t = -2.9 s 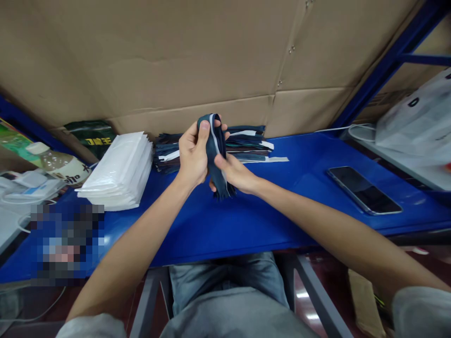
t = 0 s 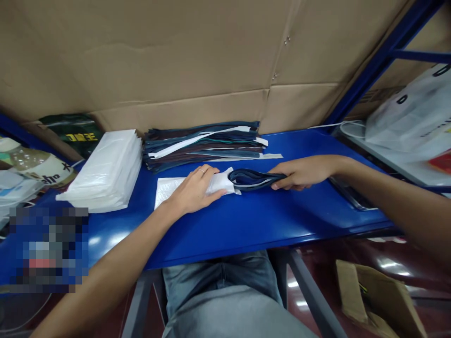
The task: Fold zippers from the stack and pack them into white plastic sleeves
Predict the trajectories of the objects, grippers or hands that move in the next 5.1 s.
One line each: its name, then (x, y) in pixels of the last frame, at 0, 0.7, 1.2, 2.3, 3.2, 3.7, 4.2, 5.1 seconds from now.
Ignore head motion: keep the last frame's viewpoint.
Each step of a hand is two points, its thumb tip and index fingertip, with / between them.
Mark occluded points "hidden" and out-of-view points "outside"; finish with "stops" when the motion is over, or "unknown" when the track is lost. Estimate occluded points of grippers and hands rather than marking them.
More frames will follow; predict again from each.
folded bundle of dark zippers: (254, 179) (235, 179) (233, 175) hidden hidden hidden hidden hidden
white plastic sleeve: (194, 189) (194, 191) (185, 186) (191, 180) (189, 183) (186, 185) (187, 184) (228, 142)
left hand: (225, 192)/(222, 173) (224, 196)/(225, 175) (216, 189)/(203, 175) (208, 176)/(199, 170) (219, 185)/(223, 170) (220, 185)/(221, 168) (198, 185)/(186, 169) (224, 144)/(223, 138)
right hand: (272, 191)/(278, 189) (244, 193)/(251, 191) (246, 181)/(240, 170) (219, 172)/(220, 173) (225, 180)/(233, 183) (220, 179)/(223, 176) (218, 180)/(211, 177) (232, 150)/(231, 144)

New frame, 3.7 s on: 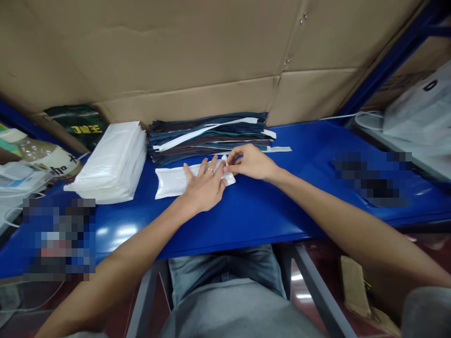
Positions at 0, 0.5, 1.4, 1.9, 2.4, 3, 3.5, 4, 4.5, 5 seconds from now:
white plastic sleeve: (192, 177) (192, 176) (239, 130) hidden hidden (297, 137) stops
left hand: (225, 177)/(227, 161) (204, 177)/(191, 161) (232, 134)/(231, 127) (196, 156)/(194, 159) (176, 154)/(175, 159) (158, 150)/(160, 146) (160, 146)/(160, 146) (207, 163)/(208, 173) (211, 168)/(215, 173) (208, 169)/(215, 169)
right hand: (226, 172)/(229, 168) (224, 172)/(217, 170) (239, 140)/(238, 135) unknown

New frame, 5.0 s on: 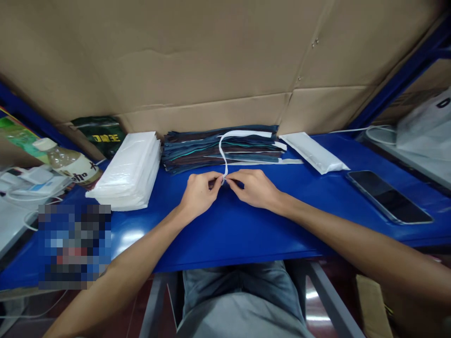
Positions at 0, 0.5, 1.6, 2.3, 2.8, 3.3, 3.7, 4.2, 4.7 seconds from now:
white zipper: (225, 137) (231, 135) (212, 167) (239, 164) (237, 180) stops
left hand: (224, 179)/(230, 179) (218, 172)/(222, 171) (228, 184)/(228, 186) (174, 172)/(172, 174) (187, 180)/(178, 189) (167, 151)/(170, 144) (167, 151)/(170, 145) (167, 144)/(170, 143) (170, 137)/(171, 136)
right hand: (229, 181)/(224, 183) (240, 165)/(241, 170) (232, 184)/(233, 179) (302, 161)/(296, 156) (250, 180)/(240, 184) (247, 184)/(237, 184) stops

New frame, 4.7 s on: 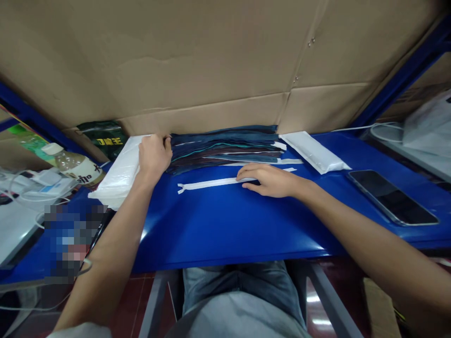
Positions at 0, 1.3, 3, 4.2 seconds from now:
dark gray-teal zipper: hidden (228, 152) (241, 177) (235, 177)
left hand: (168, 140)/(170, 139) (176, 158)/(176, 153) (182, 186)/(177, 195) (175, 151)/(179, 152)

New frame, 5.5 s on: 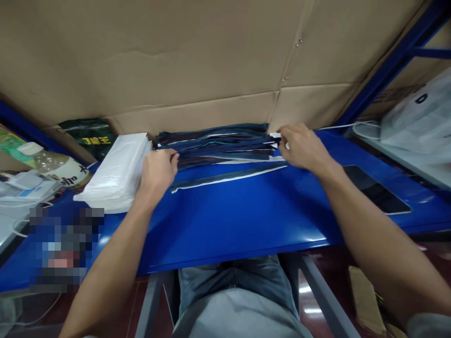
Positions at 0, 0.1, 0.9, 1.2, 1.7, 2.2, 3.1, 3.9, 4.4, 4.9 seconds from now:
dark navy zipper: (227, 145) (227, 143) (224, 170) (226, 167) (235, 170) (224, 179) stops
dark navy zipper: hidden hidden hidden hidden hidden hidden hidden (222, 159) (228, 163) (223, 145)
left hand: (179, 156)/(181, 159) (171, 154)/(173, 156) (224, 179)/(223, 182) (209, 172)/(208, 177) (178, 183)/(171, 190) (167, 166)/(163, 167) (162, 153)/(164, 151) (216, 162)/(219, 161) (226, 169)/(227, 173) (162, 151)/(167, 152)
right hand: (282, 142)/(275, 143) (289, 139)/(283, 139) (231, 177)/(231, 173) (244, 165)/(242, 162) (305, 152)/(303, 150) (279, 150)/(278, 148) (234, 188)/(223, 182) (226, 177)/(222, 171) (231, 170)/(230, 175) (282, 140)/(281, 144)

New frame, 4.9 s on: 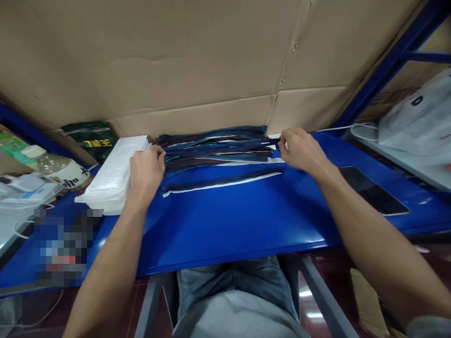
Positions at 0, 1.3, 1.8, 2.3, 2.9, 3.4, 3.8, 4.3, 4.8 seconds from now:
dark navy zipper: (222, 147) (231, 165) (227, 178) (220, 182) stops
dark blue-gray zipper: hidden hidden hidden hidden hidden (232, 153) (234, 149) (231, 161) (222, 154)
left hand: (162, 154)/(167, 154) (172, 177)/(166, 183) (171, 187)/(162, 193) (160, 162)/(160, 156) (161, 156)/(164, 154) (223, 180)/(228, 176) (227, 181)/(231, 178) (208, 171)/(212, 172) (162, 156)/(167, 151)
right hand: (280, 142)/(279, 146) (299, 152)/(296, 148) (290, 165)/(288, 159) (260, 172)/(256, 167) (254, 177)/(249, 176) (227, 183)/(224, 182) (229, 182)/(226, 184) (245, 165)/(243, 169) (265, 155)/(263, 148)

